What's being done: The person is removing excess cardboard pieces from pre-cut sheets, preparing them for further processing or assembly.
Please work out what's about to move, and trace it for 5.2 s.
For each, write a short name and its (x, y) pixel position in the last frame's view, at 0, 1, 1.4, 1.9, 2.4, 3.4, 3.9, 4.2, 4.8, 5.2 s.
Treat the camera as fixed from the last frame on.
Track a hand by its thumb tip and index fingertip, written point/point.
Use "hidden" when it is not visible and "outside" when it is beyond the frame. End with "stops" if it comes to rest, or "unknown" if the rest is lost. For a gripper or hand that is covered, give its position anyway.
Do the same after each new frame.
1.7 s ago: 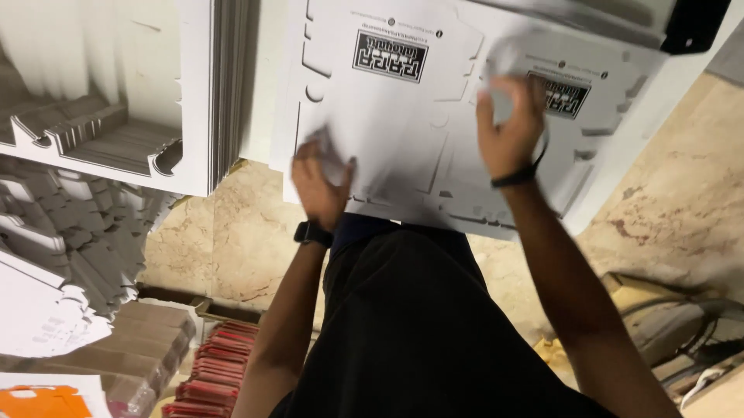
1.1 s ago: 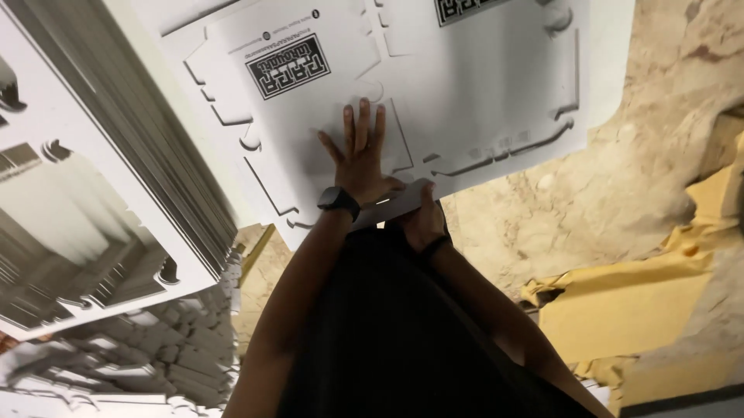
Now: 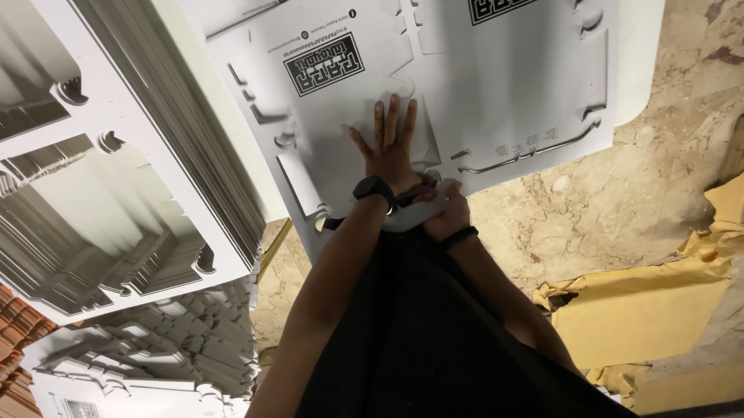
white cardboard waste frames: (425, 93) (431, 87) (429, 78) (421, 76) (411, 89) (430, 80) (438, 97) (419, 117) (420, 94) (410, 106)
printed white box blanks: (511, 52) (511, 52) (514, 48) (517, 50) (517, 50) (524, 46) (497, 90) (486, 111) (551, 69) (547, 76)
left hand: (417, 177)/(412, 100) (401, 151)/(399, 107) (301, 149)/(263, 150) (283, 168)/(270, 173) (321, 180)/(298, 168) (418, 94)/(341, 54) (417, 95)/(331, 59) (405, 97)/(328, 62) (419, 120)/(346, 64) (414, 121)/(345, 60)
right hand: (456, 177)/(437, 181) (472, 183)/(460, 183) (527, 136)/(555, 120) (406, 107)/(392, 89) (419, 99)/(406, 83) (607, 48)/(611, 38) (547, 152)/(588, 161) (547, 199)/(584, 219) (620, 115)/(634, 108) (663, 143)/(684, 129)

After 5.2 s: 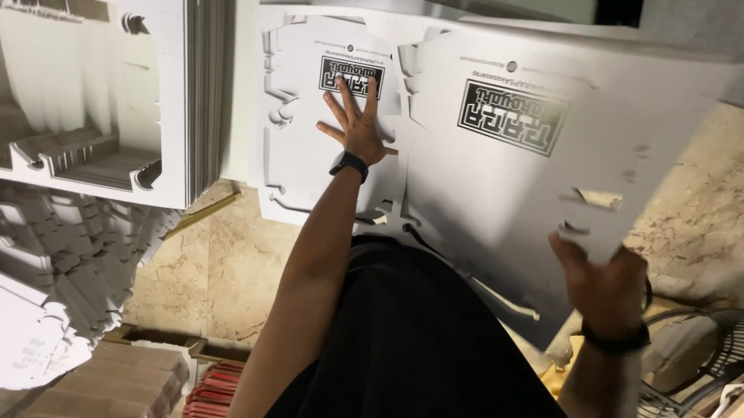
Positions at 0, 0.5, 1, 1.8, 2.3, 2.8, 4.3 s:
white cardboard waste frames: (405, 130) (421, 119) (388, 139) (395, 143) (427, 130) (424, 162) (429, 141)
printed white box blanks: (337, 122) (344, 117) (304, 142) (323, 142) (328, 156) outside hidden
printed white box blanks: (500, 174) (498, 139) stops
left hand: (396, 152)/(369, 77) (280, 199)/(260, 209) (304, 219)/(291, 213) (310, 196)/(301, 194) (288, 193)/(279, 191) outside (393, 176)/(387, 171)
right hand: (555, 234)/(569, 232) (546, 177)/(573, 165) (321, 222)/(323, 206) (352, 216)/(353, 199) (570, 173)/(542, 174) (467, 193)/(455, 189) (506, 204)/(517, 192)

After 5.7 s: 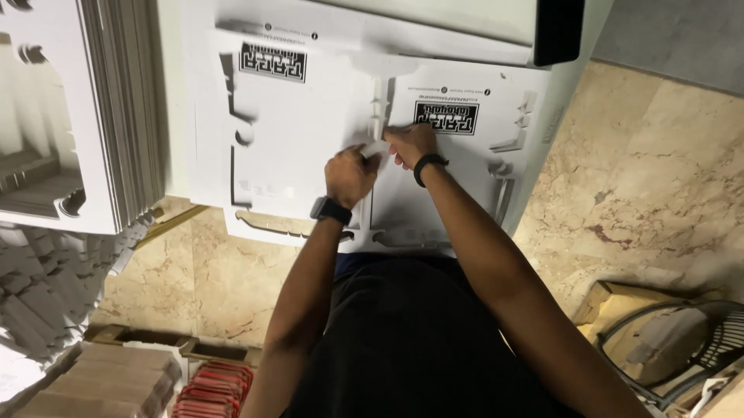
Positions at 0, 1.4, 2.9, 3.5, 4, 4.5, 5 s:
white cardboard waste frames: (374, 147) (372, 154) (375, 149) (385, 165) (385, 167) (396, 223) (397, 263)
left hand: (376, 155)/(367, 160) (366, 156)/(362, 170) (388, 153)/(377, 150) (385, 177)/(381, 185) (390, 174)/(386, 183) (404, 232)/(394, 260) (402, 271)/(383, 296)
right hand: (378, 133)/(387, 153) (385, 154)/(394, 173) (388, 156)/(395, 174) (397, 162)/(401, 157) (494, 192)/(507, 151) (523, 226)/(527, 190) (544, 282)/(556, 258)

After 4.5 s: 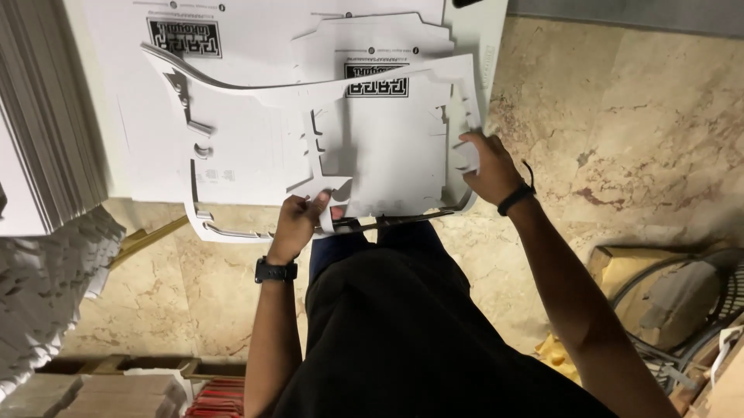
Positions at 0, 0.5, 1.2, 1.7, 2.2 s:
white cardboard waste frames: (324, 183) (332, 223) (282, 334) (223, 382) (181, 412)
left hand: (330, 189)/(326, 221) (340, 234)/(326, 263) (288, 357)/(286, 364) (229, 399)/(230, 402) outside
right hand: (466, 174)/(462, 134) (492, 227)/(497, 199) (448, 350)/(466, 342) (401, 376)/(406, 351) (374, 367)/(369, 350)

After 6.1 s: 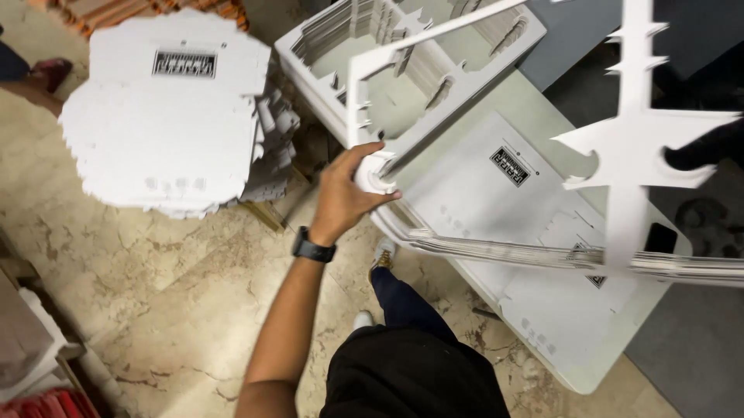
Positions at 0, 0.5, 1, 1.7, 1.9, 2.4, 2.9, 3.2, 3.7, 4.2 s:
white cardboard waste frames: (634, 149) outside outside outside outside outside outside outside outside outside
left hand: (398, 191)/(380, 135) outside outside outside outside outside outside outside outside outside

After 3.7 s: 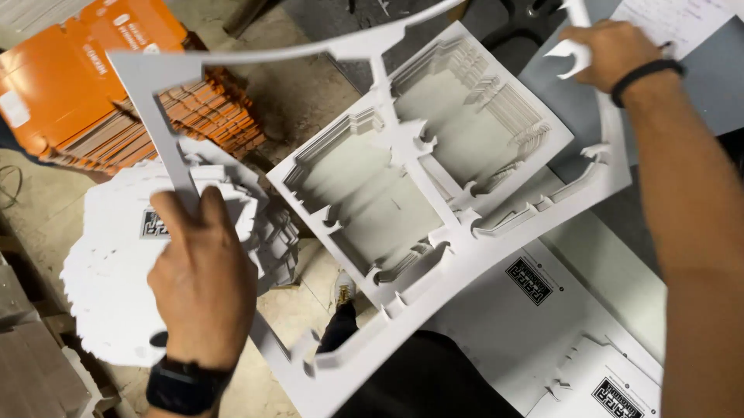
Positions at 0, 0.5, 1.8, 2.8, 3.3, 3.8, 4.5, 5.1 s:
white cardboard waste frames: (403, 139) (416, 128) (406, 147) stops
printed white box blanks: (604, 389) (604, 389) (604, 389) (589, 417) outside outside hidden hidden
black smartphone: (705, 380) (705, 380) (705, 380) (705, 380) (705, 380) (705, 380) (705, 380) (724, 373)
left hand: (209, 238)/(210, 213) (301, 223)/(297, 197) (363, 230)/(313, 190) (479, 378)/(473, 367) (463, 412)/(464, 400) outside unknown
right hand: (579, 79)/(563, 44) (517, 76)/(494, 59) (528, 117)/(537, 91) outside outside outside outside (695, 373)/(734, 390)

